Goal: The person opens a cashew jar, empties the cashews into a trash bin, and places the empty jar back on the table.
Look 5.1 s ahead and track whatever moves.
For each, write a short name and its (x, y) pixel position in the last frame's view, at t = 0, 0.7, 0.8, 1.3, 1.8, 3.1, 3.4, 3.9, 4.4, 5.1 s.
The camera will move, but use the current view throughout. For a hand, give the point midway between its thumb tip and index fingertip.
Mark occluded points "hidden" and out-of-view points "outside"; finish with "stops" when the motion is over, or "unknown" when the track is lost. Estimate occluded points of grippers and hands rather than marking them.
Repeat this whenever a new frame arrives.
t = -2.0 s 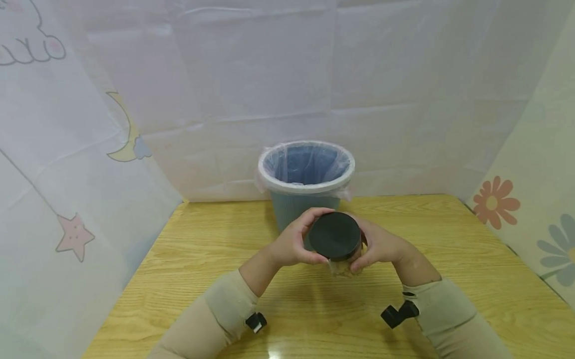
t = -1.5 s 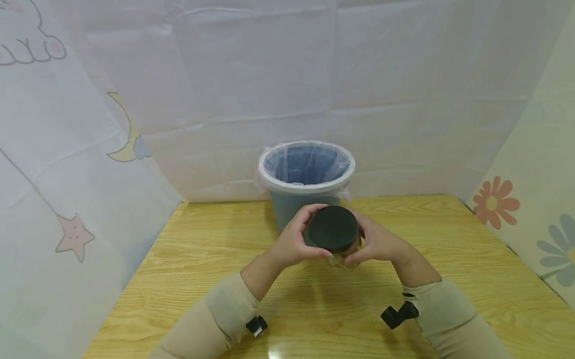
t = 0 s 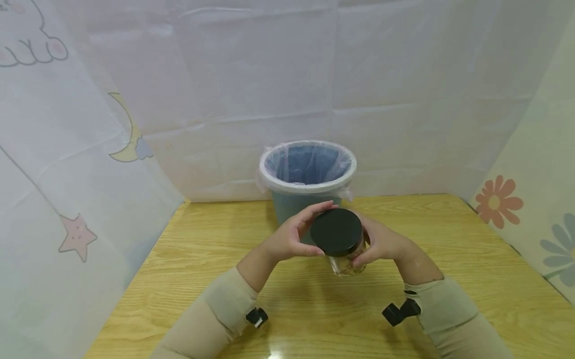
clear cashew jar: (344, 252) (344, 252) (344, 251) (344, 251) (344, 251) (344, 248) (344, 250) (344, 250) (344, 246) (344, 240)
black round jar lid: (337, 231) (337, 231) (337, 230) (336, 230) (337, 230) (337, 227) (337, 229) (337, 229) (337, 226) (336, 220)

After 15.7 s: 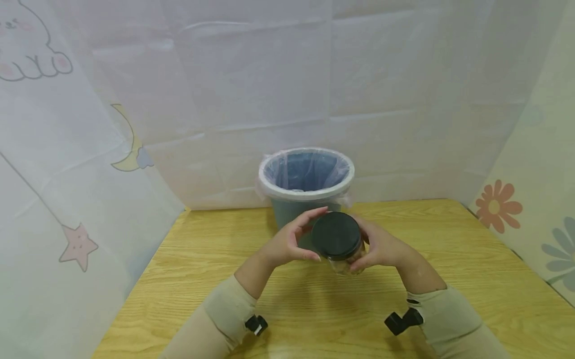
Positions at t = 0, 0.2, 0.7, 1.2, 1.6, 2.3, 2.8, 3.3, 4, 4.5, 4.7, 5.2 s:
clear cashew jar: (343, 253) (343, 255) (343, 260) (342, 256) (342, 251) (343, 247) (342, 247) (342, 246) (345, 241) stops
black round jar lid: (337, 235) (336, 236) (336, 240) (335, 236) (334, 231) (335, 227) (333, 226) (329, 221) (326, 219) (322, 221) (321, 223) (316, 229)
left hand: (330, 232) (329, 232) (333, 234) (335, 233) (337, 230) (337, 226) (336, 224) (331, 221) (328, 219) (324, 220) (323, 222) (318, 227)
right hand: (348, 244) (347, 245) (348, 249) (346, 245) (345, 239) (345, 236) (345, 236) (345, 236) (349, 233) stops

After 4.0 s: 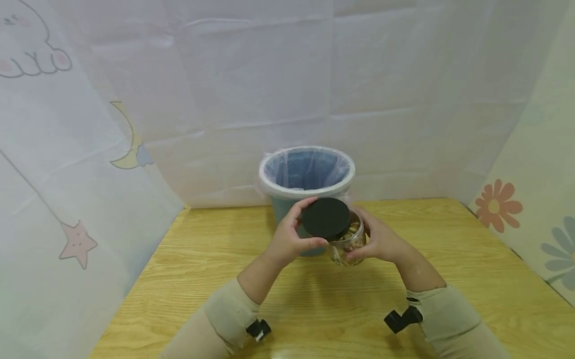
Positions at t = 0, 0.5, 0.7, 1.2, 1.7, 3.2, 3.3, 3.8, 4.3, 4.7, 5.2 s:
clear cashew jar: (345, 240) (347, 238) (346, 239) (347, 237) (349, 237) (359, 228) (360, 228) (361, 228) (363, 226) stops
black round jar lid: (326, 218) (322, 220) (321, 222) (317, 228) (310, 227) (303, 245) (304, 249) (309, 256) (313, 263) (313, 266) (313, 270)
left hand: (328, 218) (324, 219) (323, 221) (318, 226) (311, 226) (306, 246) (306, 248) (312, 256) (317, 262) (318, 265) (319, 268)
right hand: (349, 232) (349, 231) (350, 232) (352, 232) (353, 233) (366, 224) (366, 224) (367, 224) (370, 222) stops

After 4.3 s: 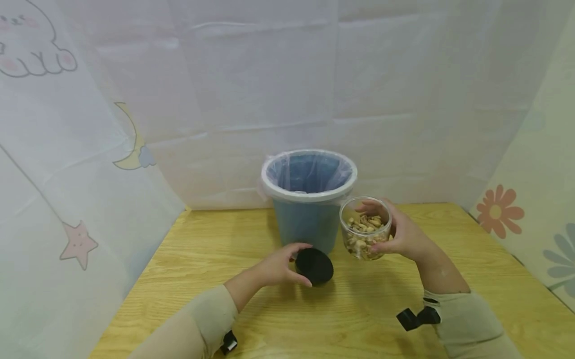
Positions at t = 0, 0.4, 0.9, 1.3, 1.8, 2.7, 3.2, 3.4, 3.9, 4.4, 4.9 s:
clear cashew jar: (366, 229) (366, 230) (368, 229) (370, 228) (373, 227) (372, 226) (372, 227) (373, 226) (374, 224) stops
black round jar lid: (314, 266) (314, 270) (314, 273) (317, 278) stops
left hand: (318, 265) (320, 268) (320, 271) (323, 277) (323, 279) (319, 281) (319, 281) (319, 280) (320, 268) (317, 248) (313, 234)
right hand: (372, 225) (372, 226) (374, 225) (376, 224) (378, 223) (378, 223) (378, 223) (378, 222) (379, 220) stops

